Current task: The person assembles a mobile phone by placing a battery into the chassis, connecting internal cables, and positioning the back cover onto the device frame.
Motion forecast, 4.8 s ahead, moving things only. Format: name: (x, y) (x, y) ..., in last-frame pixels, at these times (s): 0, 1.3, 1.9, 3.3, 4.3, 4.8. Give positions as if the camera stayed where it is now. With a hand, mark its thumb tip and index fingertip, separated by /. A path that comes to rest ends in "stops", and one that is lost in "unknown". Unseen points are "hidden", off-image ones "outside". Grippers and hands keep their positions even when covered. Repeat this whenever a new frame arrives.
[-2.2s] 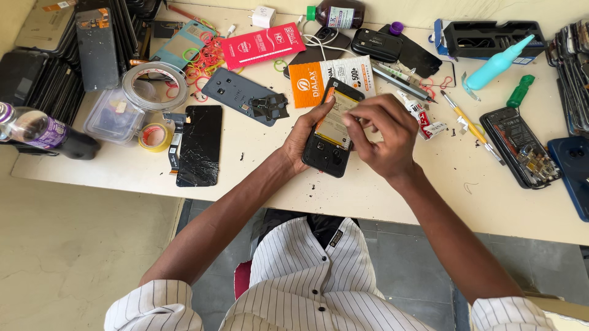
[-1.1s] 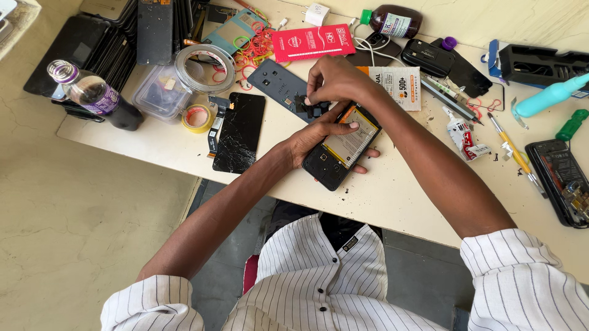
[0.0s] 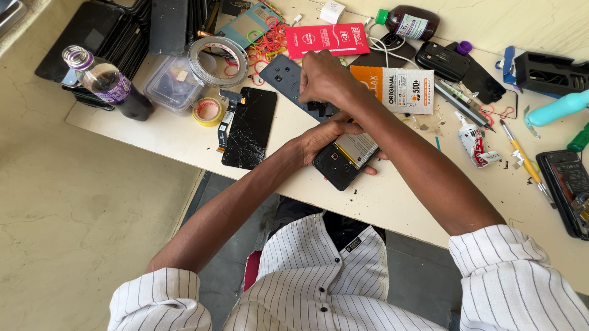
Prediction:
black phone chassis with battery: (348, 154) (394, 134) (389, 135) (390, 133) (388, 128) (381, 115)
small SIM card tray: hidden (419, 122) (412, 127) (412, 124) (445, 105) (428, 110)
left hand: (367, 127)/(374, 114) (412, 113)/(412, 115) (405, 116)/(404, 119) (414, 120)/(410, 122) (404, 117)/(391, 87) (397, 100)/(396, 98)
right hand: (305, 99)/(307, 92) (426, 127)/(424, 124) (421, 129)/(422, 121) (420, 129)/(419, 119) (455, 102)/(455, 98) (434, 114)/(430, 108)

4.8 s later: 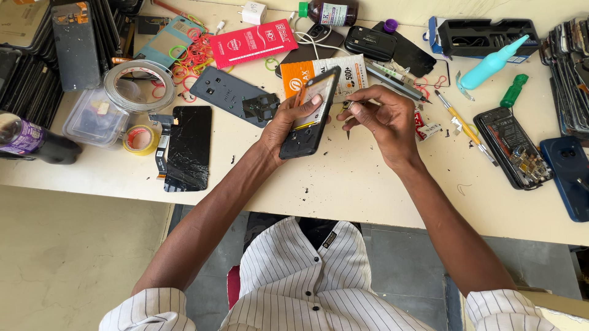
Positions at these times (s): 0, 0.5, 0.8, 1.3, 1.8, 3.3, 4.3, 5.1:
black phone chassis with battery: (310, 114) (330, 108) (328, 103) (336, 107) (345, 152) (326, 141) (321, 144) (321, 145)
small SIM card tray: (348, 105) (374, 85) (371, 87) (382, 80) hidden (356, 127) (350, 126) (348, 125)
left hand: (319, 98)/(324, 93) (303, 85)/(315, 77) (301, 88)/(306, 83) (329, 114)/(355, 130) (348, 153)/(348, 118) (308, 154)/(330, 128) stops
right hand: (353, 108)/(349, 102) (378, 89)/(375, 86) (372, 88)/(371, 85) (382, 78)/(385, 77) (396, 78)/(397, 72) (361, 133)/(352, 126) (356, 137)/(350, 115) (352, 155)/(352, 112)

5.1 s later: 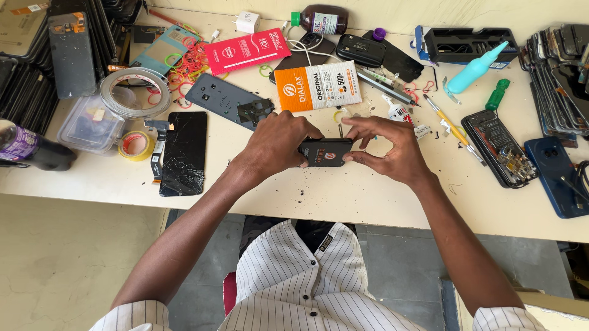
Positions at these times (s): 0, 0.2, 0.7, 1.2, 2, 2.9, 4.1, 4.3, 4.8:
black phone chassis with battery: (315, 152) (319, 135) (326, 149) (331, 160) (290, 133) (245, 137) (233, 142) (223, 142) (225, 146)
left hand: (302, 165)/(320, 138) (322, 155)/(328, 126) (336, 150)/(349, 117) (336, 118)/(363, 135) (220, 127)/(259, 105) (244, 118)/(251, 114) (231, 123)/(239, 116) (221, 122)/(231, 118) (224, 127)/(233, 121)
right hand: (345, 161)/(344, 120) (376, 135)/(357, 101) (356, 126)/(338, 131) (359, 118)/(343, 112) (338, 131)/(329, 122) (261, 109)/(261, 108) (274, 101)/(272, 93) (278, 96)/(273, 92) (263, 104)/(267, 100)

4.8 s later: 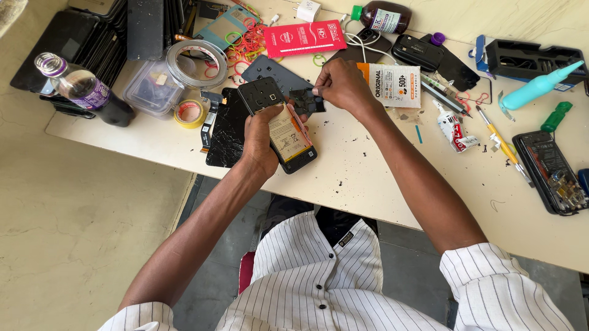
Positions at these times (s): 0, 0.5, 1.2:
right hand: (315, 92)/(319, 89) (308, 100)/(307, 86) (305, 98)/(308, 94)

